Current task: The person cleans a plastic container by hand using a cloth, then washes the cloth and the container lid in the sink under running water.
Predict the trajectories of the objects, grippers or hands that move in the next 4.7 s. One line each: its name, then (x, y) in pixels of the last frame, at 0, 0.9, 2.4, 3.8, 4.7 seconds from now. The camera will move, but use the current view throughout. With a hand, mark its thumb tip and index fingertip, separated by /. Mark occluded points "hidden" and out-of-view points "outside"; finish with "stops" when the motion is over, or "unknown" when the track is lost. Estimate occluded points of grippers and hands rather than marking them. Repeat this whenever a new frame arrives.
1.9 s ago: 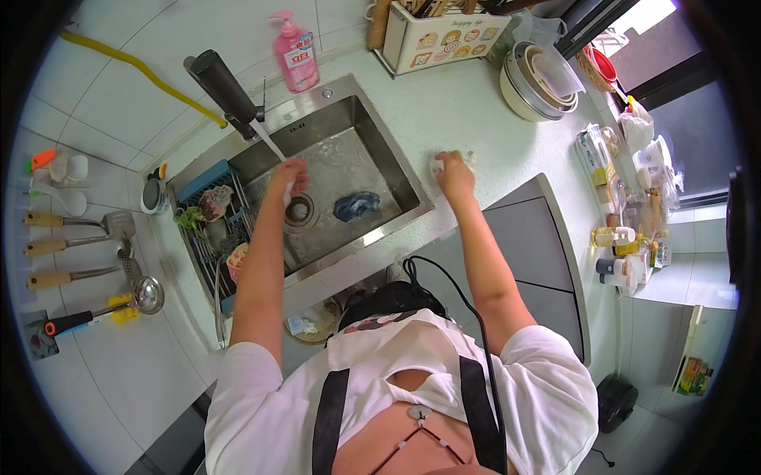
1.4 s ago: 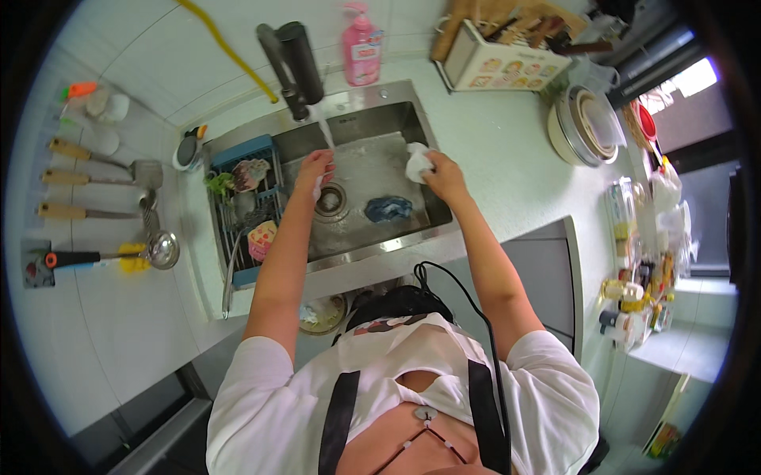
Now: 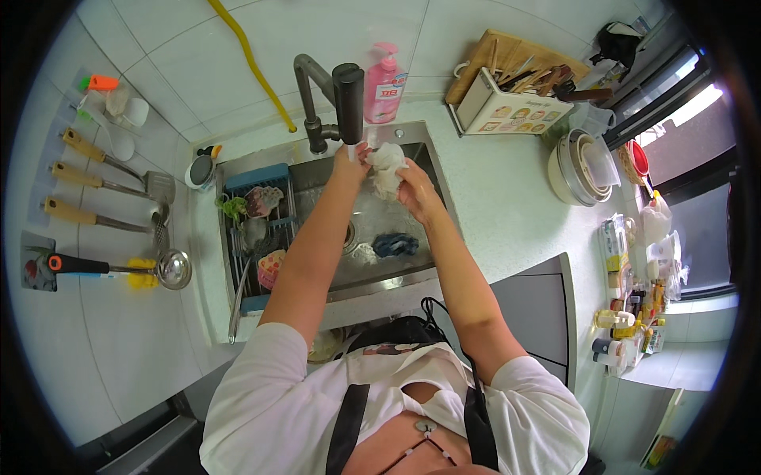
white cleaning cloth: (385, 169) (345, 148) (362, 152) (352, 172) (344, 162)
left hand: (351, 139)/(359, 138) (307, 173)/(317, 170) (328, 156)/(331, 155) (326, 148)/(346, 143) (325, 148)/(336, 147)
right hand: (400, 171)/(393, 158) (352, 134)/(348, 139) (366, 143)/(363, 133) (360, 147)/(360, 135) (354, 179)/(356, 172)

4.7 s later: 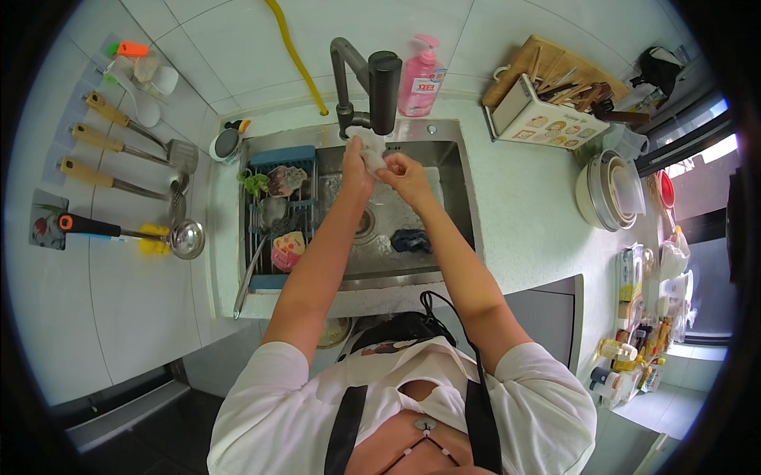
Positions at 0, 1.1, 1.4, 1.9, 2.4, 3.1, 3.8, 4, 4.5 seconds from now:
white cleaning cloth: (370, 152) (373, 174) (371, 177) (351, 172) (365, 174) (361, 175) (373, 187) (376, 184) (375, 175)
left hand: (352, 136)/(363, 136) (355, 157)/(360, 152) (344, 157)/(350, 157) (338, 155)/(344, 152) (337, 159)/(337, 167) (343, 149)/(356, 148) (358, 166)/(348, 147) (355, 161)/(353, 149) (369, 172)/(367, 138)
right hand: (378, 170)/(381, 164) (389, 166)/(386, 156) (397, 185)/(394, 169) (368, 195)/(374, 183) (389, 163)/(389, 158) (387, 174)/(386, 170) (396, 183)/(399, 177) (413, 177)/(414, 164) (388, 175)/(381, 167)

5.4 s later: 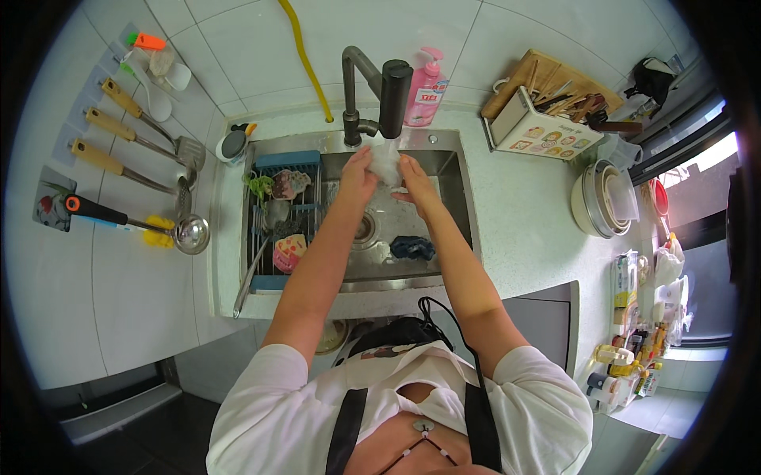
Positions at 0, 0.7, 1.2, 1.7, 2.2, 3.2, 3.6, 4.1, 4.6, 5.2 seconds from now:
white cleaning cloth: (385, 162) (390, 157) (389, 152) (392, 161) (395, 158) (384, 153) (447, 168) (428, 153) hidden hidden
left hand: (369, 151)/(371, 143) (372, 138)/(386, 139) (377, 138)/(387, 142) (377, 148)/(383, 148) (377, 164)/(371, 161) (371, 155)/(371, 158) (417, 138)/(408, 139) (396, 151)/(389, 145) (350, 201)/(347, 185) (373, 224)/(372, 216)
right hand: (401, 161)/(398, 160) (403, 150)/(402, 153) (395, 142)/(400, 139) (399, 150)/(396, 152) (399, 151)/(398, 144) (372, 129)/(380, 138) (455, 143)/(448, 162) (428, 137)/(423, 138) (377, 118)/(383, 102) (424, 174)/(421, 192)

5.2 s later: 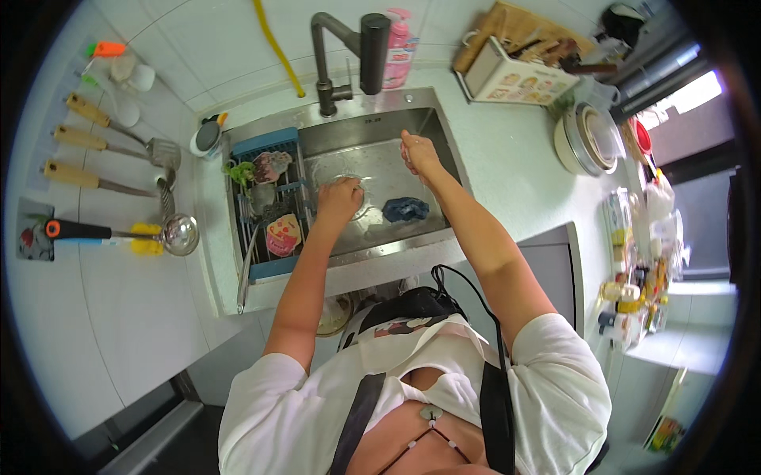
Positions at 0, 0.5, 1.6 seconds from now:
white cleaning cloth: hidden (449, 153) (599, 378)
left hand: (360, 191)/(358, 183) (370, 189)/(371, 180) (596, 331)/(596, 328)
right hand: (402, 132)/(403, 151) (469, 127)/(444, 128) (600, 385)/(605, 375)

